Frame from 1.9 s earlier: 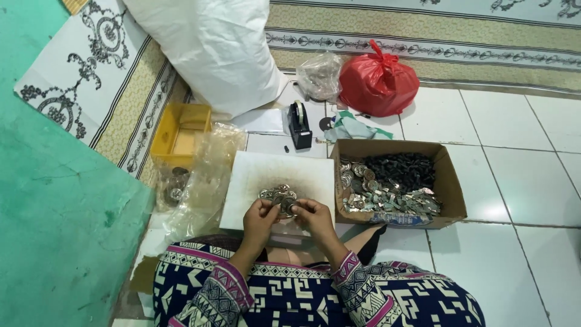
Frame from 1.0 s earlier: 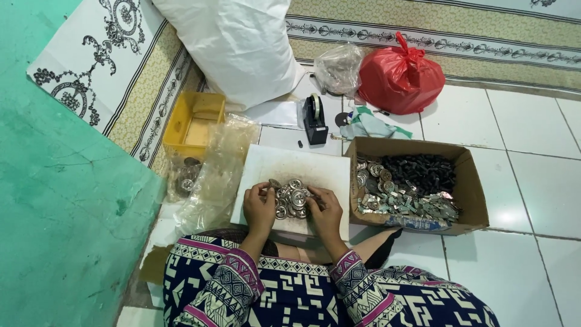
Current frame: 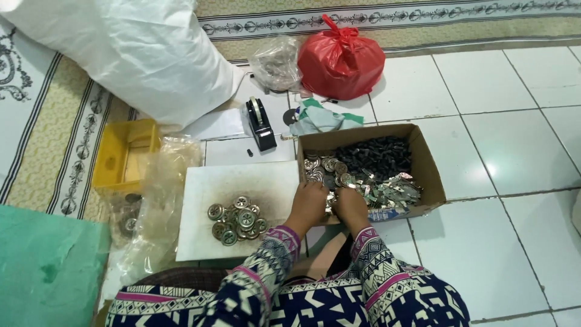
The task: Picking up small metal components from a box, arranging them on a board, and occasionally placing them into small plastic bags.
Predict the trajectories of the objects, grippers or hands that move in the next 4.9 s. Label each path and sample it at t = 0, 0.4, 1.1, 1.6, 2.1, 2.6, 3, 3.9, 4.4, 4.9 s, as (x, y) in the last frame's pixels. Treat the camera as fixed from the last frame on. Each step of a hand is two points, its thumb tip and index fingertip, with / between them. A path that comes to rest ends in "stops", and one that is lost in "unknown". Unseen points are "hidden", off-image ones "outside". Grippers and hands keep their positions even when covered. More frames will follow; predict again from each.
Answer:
bunch of round metal discs: hidden (329, 187) (334, 178) (334, 180) (330, 176) (339, 181) (358, 178) (255, 210) (234, 210) (241, 218)
left hand: (320, 197)/(324, 196) (322, 192)/(318, 177) (321, 190)/(317, 185) (319, 189)/(323, 185) (325, 182)/(321, 171) (333, 185)/(328, 178) (350, 178)/(345, 173) (255, 215)/(249, 207) (221, 211)/(216, 203) (214, 212)/(211, 204)
right hand: (337, 205)/(336, 198) (337, 200)/(338, 197) (347, 180)/(351, 171) (343, 183)/(346, 178) (336, 176)/(341, 168) (343, 186)/(347, 176) (373, 177)/(376, 170) (267, 213)/(270, 198) (248, 213)/(248, 197) (284, 197)/(282, 188)

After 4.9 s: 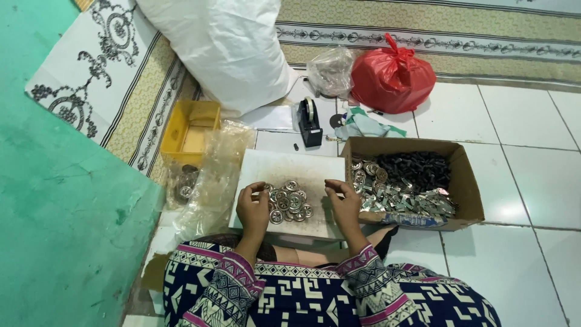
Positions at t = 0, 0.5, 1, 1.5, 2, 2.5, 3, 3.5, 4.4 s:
bunch of round metal discs: hidden hidden hidden (375, 185) (377, 187) (375, 185) (339, 190) (295, 211) (291, 196)
left hand: (264, 192)/(263, 184) (339, 195)/(347, 193) (365, 194)/(364, 187) (367, 189)/(364, 184) (367, 187)/(369, 186) (379, 180)/(373, 180) (333, 193)/(328, 188) (292, 217)/(287, 206) (277, 194)/(279, 183)
right hand: (328, 190)/(327, 182) (384, 190)/(382, 183) (390, 194)/(386, 185) (382, 194)/(382, 180) (381, 190)/(380, 185) (380, 184)/(387, 179) (343, 194)/(351, 188) (300, 216)/(310, 209) (301, 196)/(307, 194)

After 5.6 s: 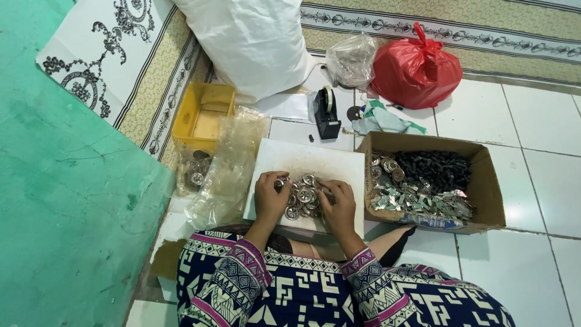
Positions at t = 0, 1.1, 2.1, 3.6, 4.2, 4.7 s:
small clear plastic bag: hidden (223, 167) (221, 171) (300, 200) (299, 220) (292, 206)
left hand: (291, 184)/(287, 176) (218, 179)/(211, 169) (220, 161)/(212, 159) (294, 213)/(290, 210) (311, 248)/(308, 231) (283, 212)/(273, 198)
right hand: (316, 191)/(320, 184) (222, 186)/(217, 166) (223, 178)/(222, 177) (316, 215)/(315, 215) (308, 215)/(321, 196) (296, 221)/(301, 193)

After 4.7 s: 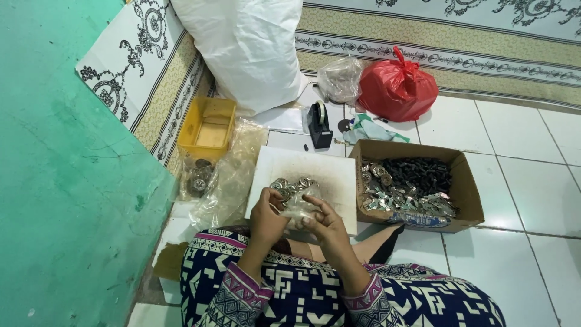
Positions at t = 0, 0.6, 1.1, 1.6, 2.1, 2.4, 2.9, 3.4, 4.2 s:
small clear plastic bag: (299, 207) (283, 196) (272, 190) (272, 190) (275, 189) (279, 187) (276, 190) (266, 185) (280, 189)
small stack of metal discs: hidden hidden hidden (305, 198) (310, 190) (296, 193) (281, 188) hidden hidden
left hand: (289, 214)/(279, 201) (270, 205)/(280, 205) (274, 209)/(280, 193) (289, 208)/(291, 193) (280, 200)/(276, 184) (284, 202)/(284, 185) (278, 194)/(271, 182) (269, 191)/(254, 181) (281, 194)/(273, 183)
right hand: (304, 220)/(307, 195) (285, 208)/(287, 185) (294, 212)/(301, 186) (306, 201)/(308, 189) (311, 192)/(312, 189) (298, 200)/(298, 199) (281, 191)/(280, 177) (299, 212)/(312, 191) (308, 209)/(313, 188)

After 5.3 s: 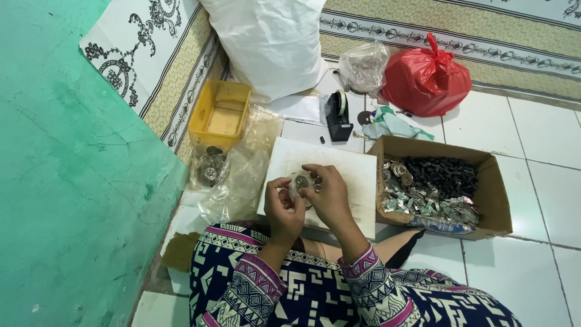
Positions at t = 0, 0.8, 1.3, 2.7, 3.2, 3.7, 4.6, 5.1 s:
small clear plastic bag: (298, 189) (288, 181) (293, 187) (297, 187) (295, 189) (292, 187) (300, 188) (296, 188)
small stack of metal discs: hidden hidden (319, 188) (307, 180) (300, 186) hidden hidden hidden
small stack of metal discs: hidden hidden hidden hidden hidden (321, 194) (325, 189) (310, 182)
left hand: (294, 195)/(288, 182) (288, 189)/(275, 180) (287, 190)/(281, 177) (295, 190)/(291, 179) (292, 191)/(286, 182) (286, 191)/(272, 175) (291, 191)/(280, 177) (292, 190)/(279, 177)
right hand: (300, 191)/(307, 168) (295, 199)/(300, 191) (316, 197)/(316, 175) (311, 184)/(317, 160) (301, 192)/(301, 182) (315, 176)/(321, 166) (330, 191)/(331, 181) (307, 189)/(309, 170)

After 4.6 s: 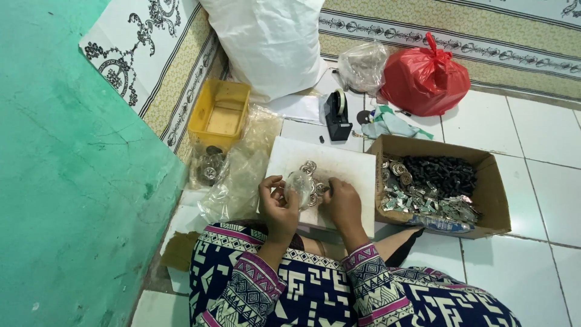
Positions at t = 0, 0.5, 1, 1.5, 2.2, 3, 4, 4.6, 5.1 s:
small clear plastic bag: (299, 189) (295, 190) (291, 190) (302, 191) (299, 191) (294, 190) (311, 195) (309, 195) (310, 200)
small stack of metal discs: (324, 191) (309, 183) hidden hidden hidden hidden hidden hidden hidden
small stack of metal discs: hidden hidden (311, 192) (320, 186) (332, 178) (300, 183) hidden hidden hidden
left hand: (290, 192)/(279, 179) (291, 191)/(279, 179) (278, 188)/(262, 178) (294, 190)/(280, 177) (290, 190)/(278, 179) (292, 189)/(280, 176) (315, 190)/(306, 175) (307, 200)/(294, 175) (293, 200)/(292, 183)
right hand: (329, 193)/(330, 182) (306, 191)/(308, 171) (311, 193)/(308, 176) (313, 204)/(312, 191) (338, 182)/(339, 177) (303, 192)/(297, 184) (314, 194)/(319, 188) (319, 191)/(321, 183) (332, 198)/(333, 184)

